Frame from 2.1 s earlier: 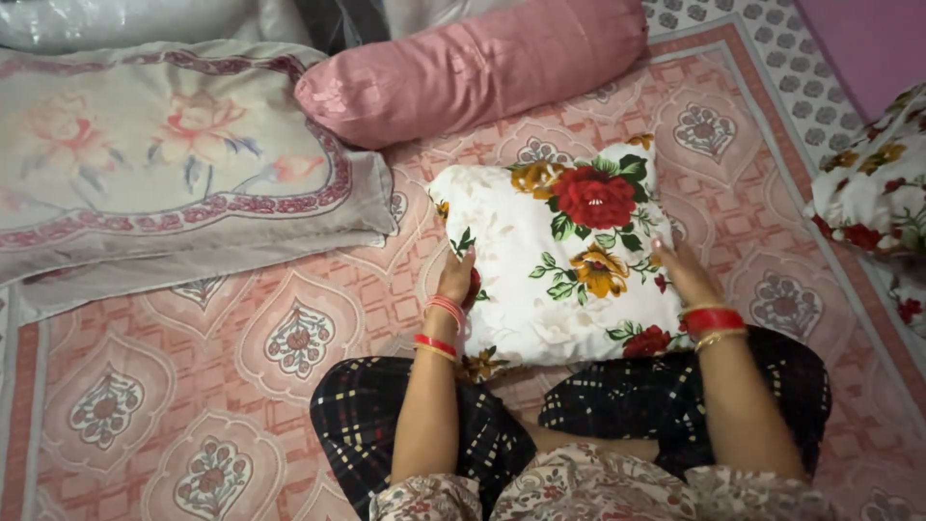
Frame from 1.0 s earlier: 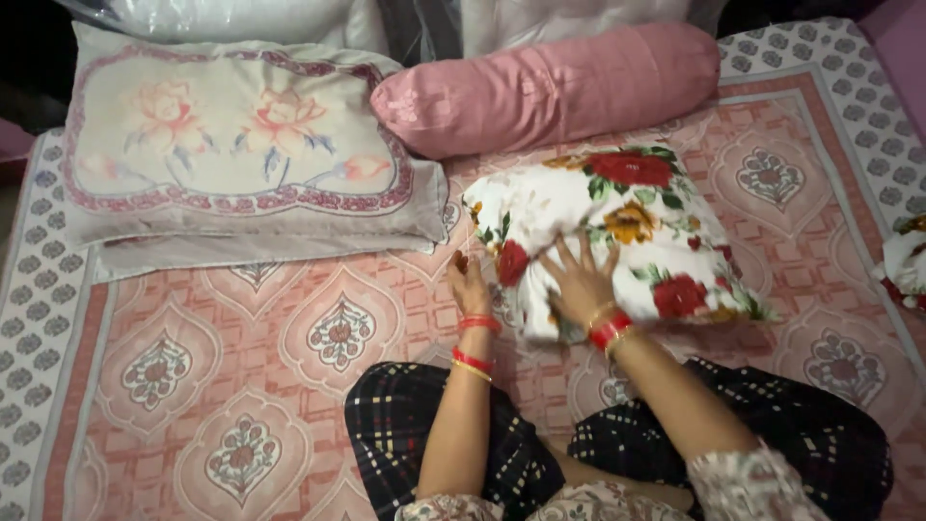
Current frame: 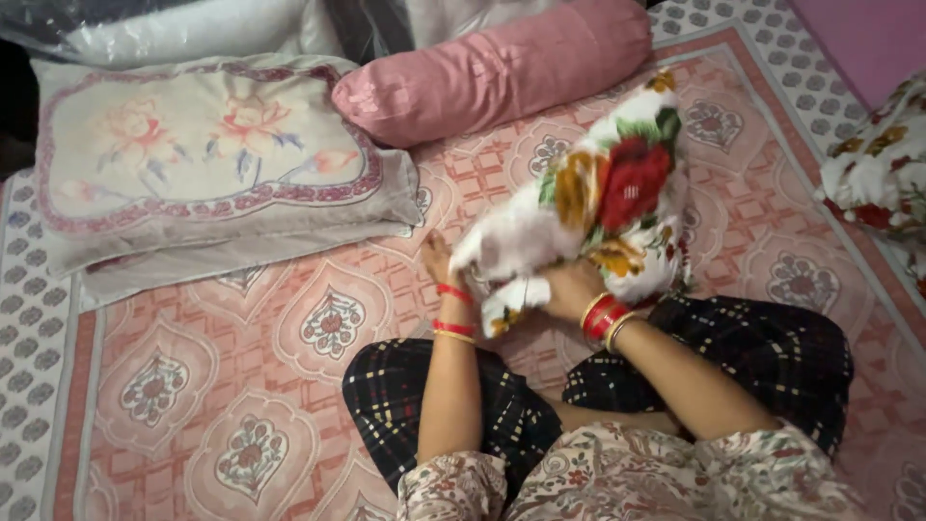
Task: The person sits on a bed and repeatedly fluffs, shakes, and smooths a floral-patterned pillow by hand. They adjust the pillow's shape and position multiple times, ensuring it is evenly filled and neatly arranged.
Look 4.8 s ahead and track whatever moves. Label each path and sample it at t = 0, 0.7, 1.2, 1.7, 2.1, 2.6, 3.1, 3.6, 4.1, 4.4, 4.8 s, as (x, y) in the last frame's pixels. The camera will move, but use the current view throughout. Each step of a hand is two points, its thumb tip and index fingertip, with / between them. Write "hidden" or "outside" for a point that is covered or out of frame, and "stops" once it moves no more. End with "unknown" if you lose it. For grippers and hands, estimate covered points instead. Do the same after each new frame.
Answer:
white square cushion with red and yellow flowers: (590, 214) (541, 212) (533, 172) (535, 197) (557, 215) (533, 198) (582, 204) (564, 206) (574, 220) (573, 219) (565, 209)
left hand: (432, 230)/(428, 226) (440, 217)/(435, 213) (438, 205)/(422, 200) (442, 221)/(431, 217) (465, 248)/(457, 251) (462, 254)/(441, 256) (480, 272)/(476, 265) (486, 278)/(460, 247) (481, 294)/(462, 267) (488, 259)/(464, 241) (489, 270)/(458, 229)
right hand: (540, 298)/(541, 280) (527, 284)/(504, 229) (499, 185)/(489, 161) (498, 255)/(506, 225) (531, 322)/(524, 264) (642, 253)/(640, 236) (699, 233)/(698, 231) (678, 234)/(690, 233) (682, 250)/(694, 244) (670, 235)/(692, 206) (625, 212)/(650, 162)

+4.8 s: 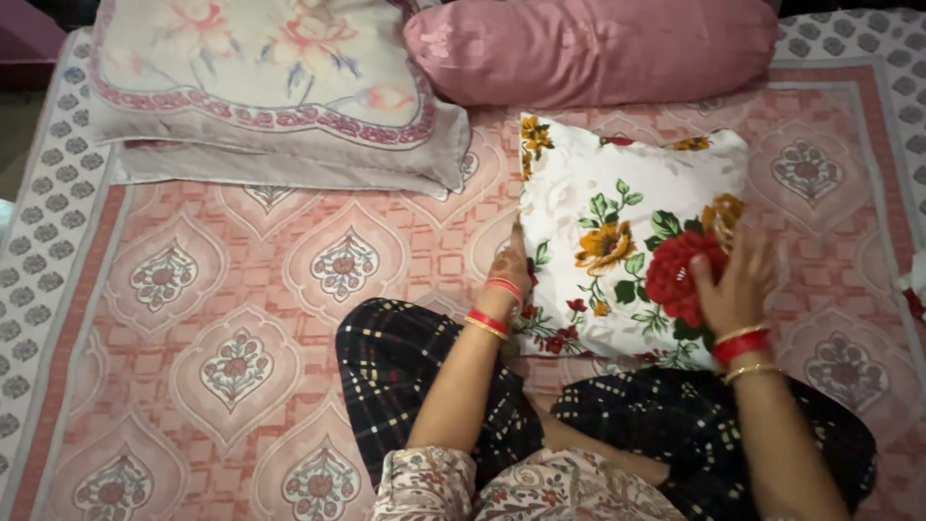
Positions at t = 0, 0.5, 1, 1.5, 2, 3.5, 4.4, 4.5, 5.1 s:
white square cushion with red and yellow flowers: (629, 239) (621, 243) (638, 247) (644, 254) (639, 231) (729, 301) (745, 309) (746, 310) (779, 354)
left hand: (528, 273)/(512, 222) (541, 236)/(511, 203) (545, 264)/(519, 209) (546, 251)/(514, 214) (528, 234)/(509, 216) (671, 305)/(642, 248) (689, 372)/(697, 292) (685, 358)/(694, 288) (691, 446)/(698, 395)
right hand: (693, 264)/(741, 221) (640, 205)/(664, 175) (555, 200)/(570, 163) (551, 291)/(555, 250) (557, 311)/(561, 257) (805, 395)/(814, 386) (721, 360)/(763, 325) (732, 370)/(754, 340) (799, 418)/(782, 414)

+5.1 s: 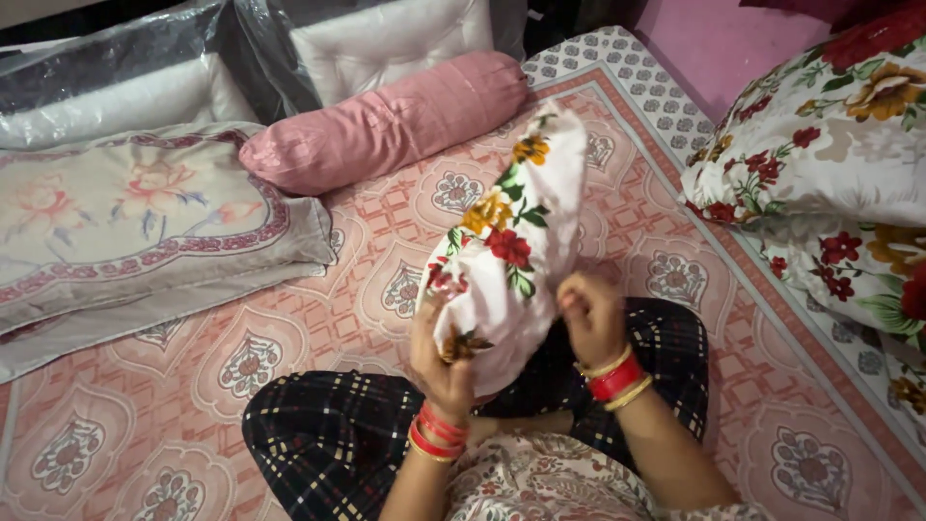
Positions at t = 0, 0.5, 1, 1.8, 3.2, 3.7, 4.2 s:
white square cushion with red and yellow flowers: (506, 253) (525, 266) (523, 263) (450, 239) (458, 264) (476, 249) (451, 248)
left hand: (460, 344)/(447, 304) (438, 382)/(459, 335) (515, 371)/(481, 344) (395, 265)/(350, 259) (370, 310)/(358, 306) (421, 355)/(436, 327) (339, 280)/(341, 269)
right hand: (562, 294)/(563, 300) (605, 125)/(602, 115) (607, 186)/(574, 179) (548, 256)/(563, 221) (559, 271)/(571, 268) (557, 175)/(559, 160) (486, 314)/(444, 288)

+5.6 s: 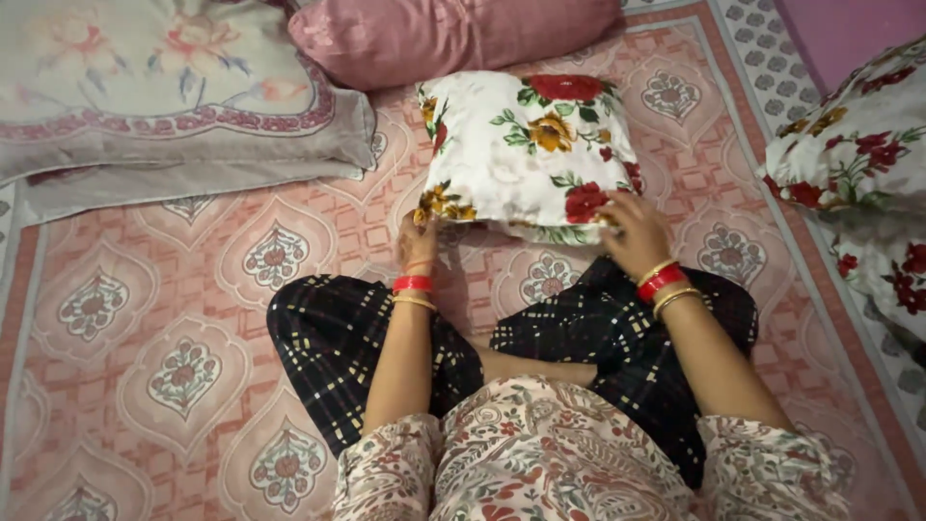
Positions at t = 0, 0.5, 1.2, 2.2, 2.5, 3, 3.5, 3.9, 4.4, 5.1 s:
white square cushion with red and yellow flowers: (528, 156) (532, 157) (521, 160) (524, 181) (500, 192) (521, 170) (549, 151) (546, 149) (538, 166) (523, 141)
left hand: (433, 217)/(414, 213) (409, 216)/(398, 210) (379, 210)/(372, 213) (404, 194)/(399, 195) (414, 190)/(404, 198) (435, 175)/(405, 145) (395, 189)/(390, 184) (414, 198)/(406, 192) (431, 206)/(418, 206) (430, 177)/(396, 168)
right hand: (604, 232)/(603, 212) (638, 208)/(655, 196) (604, 175)/(596, 180) (641, 151)/(643, 138) (543, 191)/(554, 162) (582, 175)/(577, 168) (610, 174)/(674, 142) (533, 97)/(562, 37) (568, 105)/(600, 75) (633, 107)/(667, 64)

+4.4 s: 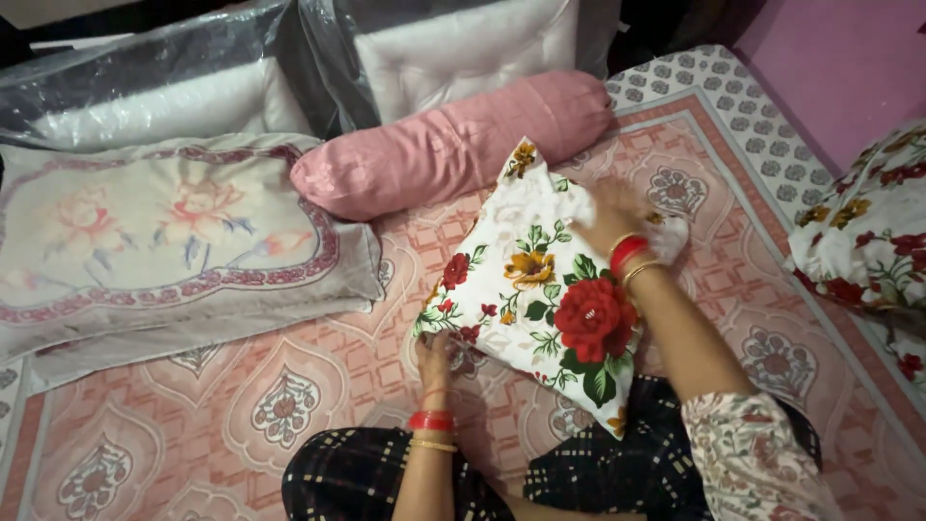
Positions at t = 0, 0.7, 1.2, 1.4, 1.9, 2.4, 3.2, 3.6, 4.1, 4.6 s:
white square cushion with red and yellow flowers: (547, 282) (530, 280) (534, 281) (533, 287) (538, 295) (533, 296) (564, 309) (551, 326) (554, 316) (562, 328)
left hand: (441, 333)/(429, 330) (438, 314)/(403, 305) (494, 337)/(429, 306) (494, 342)/(434, 307) (451, 321)/(441, 321) (460, 336)/(436, 327) (428, 331)/(446, 323) (462, 338)/(452, 329) (459, 327)/(453, 324) (487, 297)/(458, 285)
right hand: (570, 223)/(597, 189) (641, 251)/(670, 209) (538, 272)/(551, 232) (507, 271)/(523, 223) (494, 319)/(495, 275) (642, 327)/(671, 314) (534, 400)/(521, 353) (566, 275)/(583, 230) (549, 343)/(555, 293) (579, 482)/(569, 417)

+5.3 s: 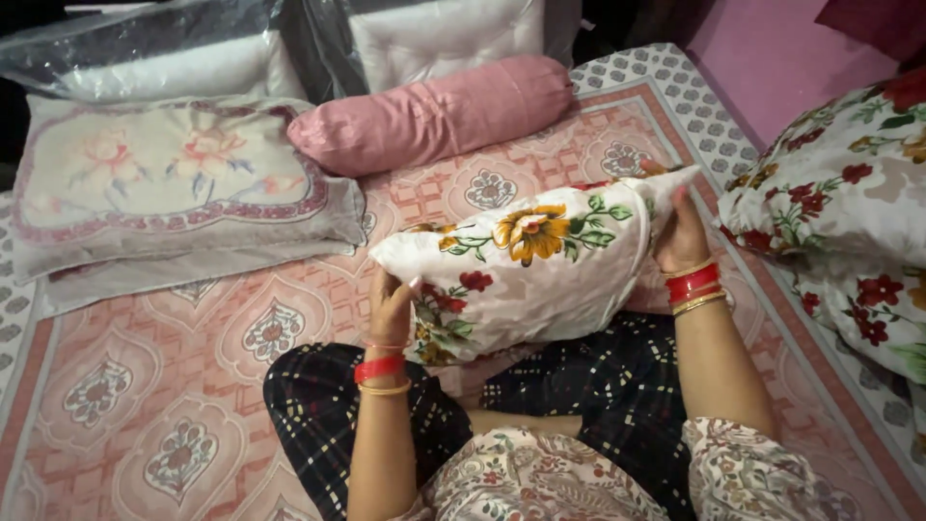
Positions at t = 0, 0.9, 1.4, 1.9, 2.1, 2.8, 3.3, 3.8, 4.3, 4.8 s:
white square cushion with red and yellow flowers: (528, 268) (511, 268) (527, 283) (533, 283) (529, 285) (523, 284) (529, 298) (582, 212) (523, 248) (519, 234)
left hand: (414, 281)/(408, 249) (359, 246)/(381, 236) (460, 259)/(422, 240) (491, 253)/(489, 207) (489, 247)/(498, 205) (534, 264)/(522, 219) (572, 312)/(570, 237) (527, 221)/(549, 191) (446, 307)/(421, 286) (460, 302)/(445, 287)
right hand: (687, 188)/(649, 169) (656, 195)/(665, 192) (553, 246)/(553, 239) (577, 237)/(567, 236) (579, 232)/(567, 238) (631, 223)/(639, 228) (625, 266)/(639, 247) (575, 292)/(579, 288) (558, 298)/(557, 278) (656, 249)/(651, 256)

